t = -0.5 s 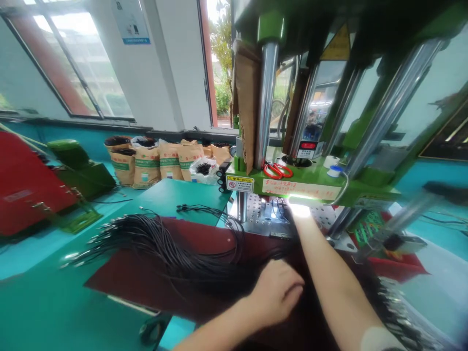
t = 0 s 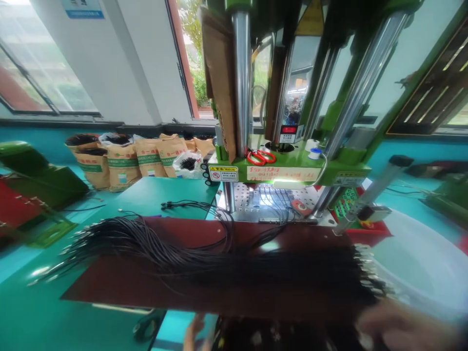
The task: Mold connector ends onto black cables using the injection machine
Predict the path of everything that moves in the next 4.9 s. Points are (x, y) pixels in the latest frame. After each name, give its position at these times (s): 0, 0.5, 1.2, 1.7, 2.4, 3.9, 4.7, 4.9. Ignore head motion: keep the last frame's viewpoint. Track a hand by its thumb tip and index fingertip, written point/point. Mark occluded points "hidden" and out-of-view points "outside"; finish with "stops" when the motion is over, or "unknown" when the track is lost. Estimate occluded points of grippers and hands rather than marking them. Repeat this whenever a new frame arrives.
bunch of black cables with bare metal connectors: hidden hidden hidden hidden hidden (326, 255) (322, 250) (338, 253)

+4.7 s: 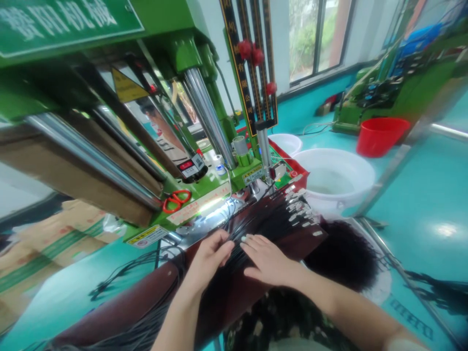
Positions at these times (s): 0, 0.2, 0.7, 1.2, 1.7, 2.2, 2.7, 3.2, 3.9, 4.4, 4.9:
slotted metal fixture bar: hidden hidden hidden hidden hidden hidden hidden hidden (244, 207) (256, 219) (271, 215)
bunch of black cables with bare metal connectors: (252, 224) (255, 223) (284, 233) (289, 211) (297, 212) (304, 213) (302, 216) (310, 254) (244, 256) (254, 257) (269, 254)
left hand: (232, 240)/(226, 249) (239, 241)/(235, 254) (289, 239)/(293, 243) (289, 216)/(288, 222) (291, 214)/(287, 221) (308, 209)/(306, 220) (315, 218)/(313, 229) (318, 235)/(322, 244) (243, 234)/(249, 241) (256, 231)/(260, 238) (278, 234)/(276, 240)
right hand: (246, 272)/(239, 244) (269, 220)/(252, 207) (279, 218)/(266, 219) (292, 208)/(293, 210) (309, 198)/(309, 194) (307, 199)/(297, 201) (308, 196)/(294, 191) (288, 229)/(278, 233) (256, 207)/(248, 206) (270, 233)/(274, 232) (281, 223)/(276, 223)

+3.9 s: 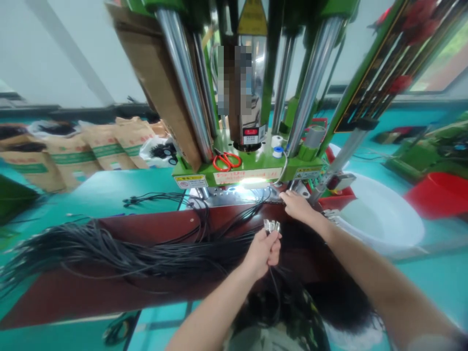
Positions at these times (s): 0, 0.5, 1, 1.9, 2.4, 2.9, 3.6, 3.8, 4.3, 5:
slotted metal fixture bar: (276, 200) (292, 219) (311, 224) (307, 221) (302, 221) (296, 220) (297, 223) (297, 223) (295, 225) (299, 224)
bunch of black cables with bare metal connectors: (272, 249) (282, 255) (297, 260) (298, 258) (294, 254) (291, 254) (291, 252) stops
left hand: (281, 228)/(278, 236) (297, 233)/(293, 240) (315, 247)/(308, 251) (312, 242)/(302, 247) (303, 230)/(294, 236) (302, 234)/(293, 240) (301, 226)/(291, 234) (300, 227)/(290, 234) (298, 228)/(290, 234) (293, 224)/(284, 230)
right hand: (289, 206)/(280, 201) (304, 241)/(306, 241) (322, 238)/(310, 234) (319, 241)/(313, 232) (318, 242)/(310, 234) (313, 247)/(305, 235) (317, 245)/(306, 235) (316, 245)/(307, 235) (314, 250)/(305, 236) (317, 246)/(309, 235)

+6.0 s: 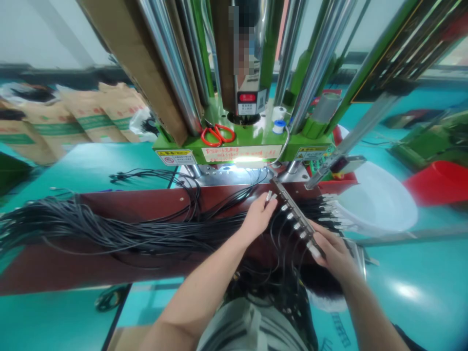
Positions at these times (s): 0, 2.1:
slotted metal fixture bar: (295, 212) (275, 200)
bunch of black cables with bare metal connectors: (284, 231) (278, 221)
left hand: (276, 198)/(270, 207) (243, 197)/(245, 198)
right hand: (313, 231)/(304, 220) (302, 202)/(294, 200)

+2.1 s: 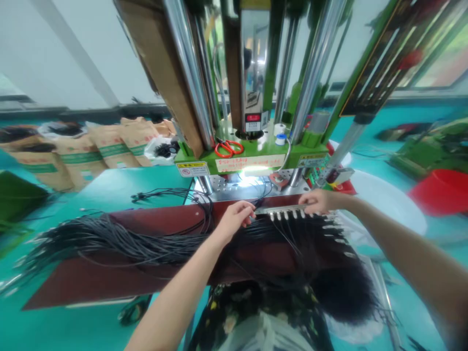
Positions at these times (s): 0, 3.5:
bunch of black cables with bare metal connectors: (287, 229) (282, 217)
bunch of black cables with molded ends: (260, 198) (270, 197)
left hand: (254, 208)/(255, 209) (276, 178)/(279, 183)

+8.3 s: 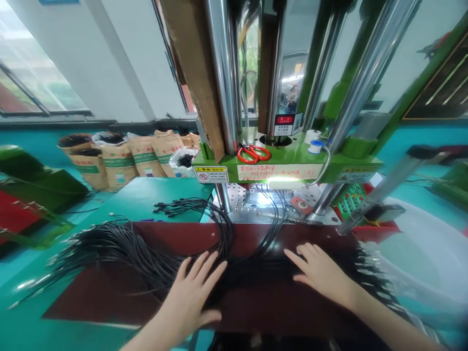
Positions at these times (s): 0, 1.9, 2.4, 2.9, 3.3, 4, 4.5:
bunch of black cables with bare metal connectors: (276, 219) (286, 216) (285, 214) (282, 218) (280, 216) (276, 212) (274, 211)
left hand: (216, 311)/(226, 263) (257, 195)/(257, 191) (268, 191)/(265, 190) (262, 192)/(265, 191) (263, 192)/(265, 191) (259, 192)/(260, 190) (257, 192)/(259, 191)
right hand: (295, 275)/(285, 250) (288, 193)/(288, 197) (283, 193)/(279, 189) (281, 190)/(279, 190) (277, 192)/(277, 191) (271, 194)/(271, 190) (271, 190)/(272, 190)

